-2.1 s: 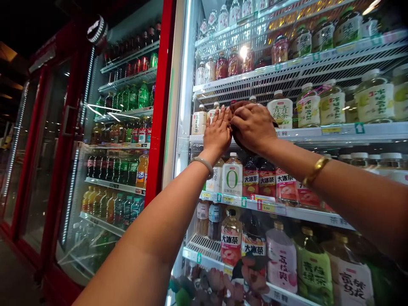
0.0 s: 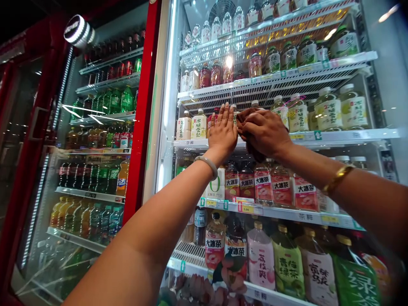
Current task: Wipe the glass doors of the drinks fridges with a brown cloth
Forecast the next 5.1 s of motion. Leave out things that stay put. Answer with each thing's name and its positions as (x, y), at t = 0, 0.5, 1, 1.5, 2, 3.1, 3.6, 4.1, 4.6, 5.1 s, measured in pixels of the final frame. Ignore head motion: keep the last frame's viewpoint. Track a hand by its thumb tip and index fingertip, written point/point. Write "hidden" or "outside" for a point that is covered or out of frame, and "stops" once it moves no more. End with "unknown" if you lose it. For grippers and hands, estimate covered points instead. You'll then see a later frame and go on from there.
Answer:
brown cloth: (254, 131) (256, 132) (258, 136) (261, 136) (271, 132) (310, 128) (313, 128) (317, 128) (312, 120) (327, 124)
left hand: (234, 125)/(232, 108) (235, 128)/(233, 111) (235, 128)/(233, 111) (235, 128)/(233, 111) (253, 127)/(251, 109) (281, 116)/(278, 99) (281, 116)/(280, 98) (282, 116)/(278, 99) stops
right hand: (243, 132)/(241, 130) (248, 133)/(247, 130) (250, 136)/(247, 134) (252, 137)/(249, 135) (263, 135)/(257, 132) (300, 127)/(297, 123) unknown

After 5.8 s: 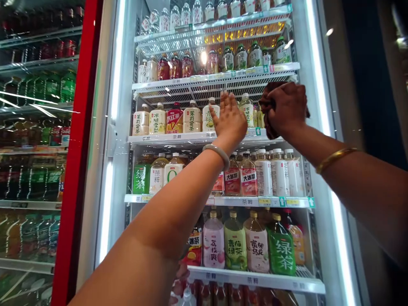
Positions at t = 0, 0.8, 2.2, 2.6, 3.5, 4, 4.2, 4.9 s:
brown cloth: (274, 105) hidden (282, 127) (281, 116) (273, 112) (274, 120) (277, 117) (276, 141)
left hand: (239, 113)/(233, 96) (261, 123)/(263, 105) (293, 137)/(290, 120) (285, 124)/(295, 111) (276, 122)/(278, 111) (282, 128)/(280, 118) (286, 125)/(284, 113) (279, 151)/(282, 140)

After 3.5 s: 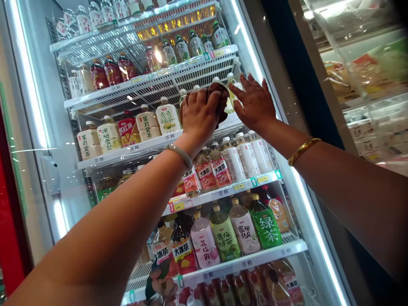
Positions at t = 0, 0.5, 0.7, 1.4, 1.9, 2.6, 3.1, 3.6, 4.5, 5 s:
brown cloth: (215, 100) (219, 109) (222, 104) (227, 129) (222, 120) (216, 144) (214, 152) (177, 142) (163, 123) (143, 130)
left hand: (221, 109)/(221, 98) (228, 115)/(226, 104) (232, 111)/(227, 99) (231, 138)/(232, 126) (225, 129)/(226, 117) (214, 152)/(218, 142) (209, 155)/(217, 147) (180, 150)/(182, 139) (169, 131)/(166, 119) (153, 141)/(145, 128)
right hand: (233, 101)/(228, 85) (233, 104)/(230, 86) (234, 109)/(231, 90) (235, 108)/(232, 91) (236, 108)/(231, 91) (238, 110)/(233, 92) (238, 111)/(234, 92) (186, 125)/(183, 102) (184, 132)/(184, 111) (185, 132)/(183, 113)

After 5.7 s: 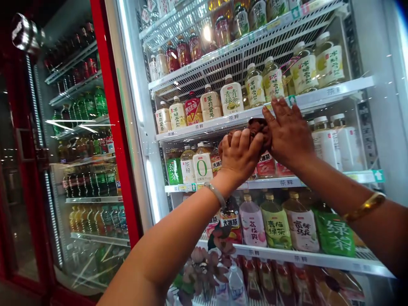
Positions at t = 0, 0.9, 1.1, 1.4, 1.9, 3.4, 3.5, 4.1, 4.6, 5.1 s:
brown cloth: (254, 136) (233, 148) (252, 184) (228, 173) (236, 205) (245, 216) (235, 213) (263, 216) (262, 214) (268, 215)
left hand: (255, 144)/(257, 132) (241, 163)/(235, 151) (257, 190)/(253, 180) (236, 186)/(230, 176) (244, 212)/(237, 204) (252, 223)/(248, 213) (246, 220)/(238, 209) (270, 224)/(265, 213) (271, 222)/(264, 211) (281, 226)/(276, 216)
right hand: (265, 128)/(262, 106) (261, 163)/(256, 138) (261, 168)/(257, 145) (261, 174)/(259, 151) (264, 212)/(263, 193) (287, 215)/(284, 196) (289, 217)/(286, 198) (295, 221)/(288, 202) (307, 222)/(299, 203) (313, 223)/(302, 205)

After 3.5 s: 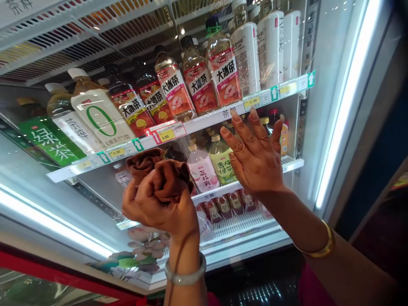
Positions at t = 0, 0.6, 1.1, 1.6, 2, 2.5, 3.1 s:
brown cloth: (161, 176) (201, 165) (198, 163) (206, 162) (217, 160) (250, 152) (240, 164)
left hand: (182, 179)/(161, 170) (211, 172)/(201, 160) (211, 168)/(199, 158) (223, 169)/(214, 159) (228, 169)/(222, 157) (243, 180)/(237, 134) (211, 181)/(206, 151)
right hand: (232, 154)/(223, 128) (238, 156)/(228, 132) (250, 153)/(241, 131) (255, 152)/(245, 131) (264, 146)/(253, 128) (256, 194)/(265, 146) (226, 185)/(221, 178)

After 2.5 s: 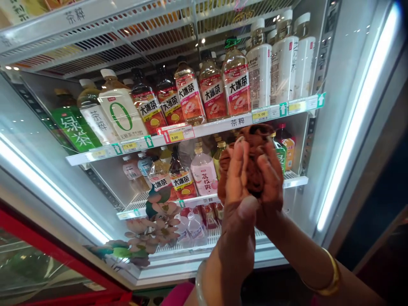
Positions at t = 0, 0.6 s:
brown cloth: (251, 162) (241, 172)
left hand: (242, 187)/(240, 144) (212, 184)/(210, 156)
right hand: (252, 203)/(265, 158) (225, 191)/(221, 183)

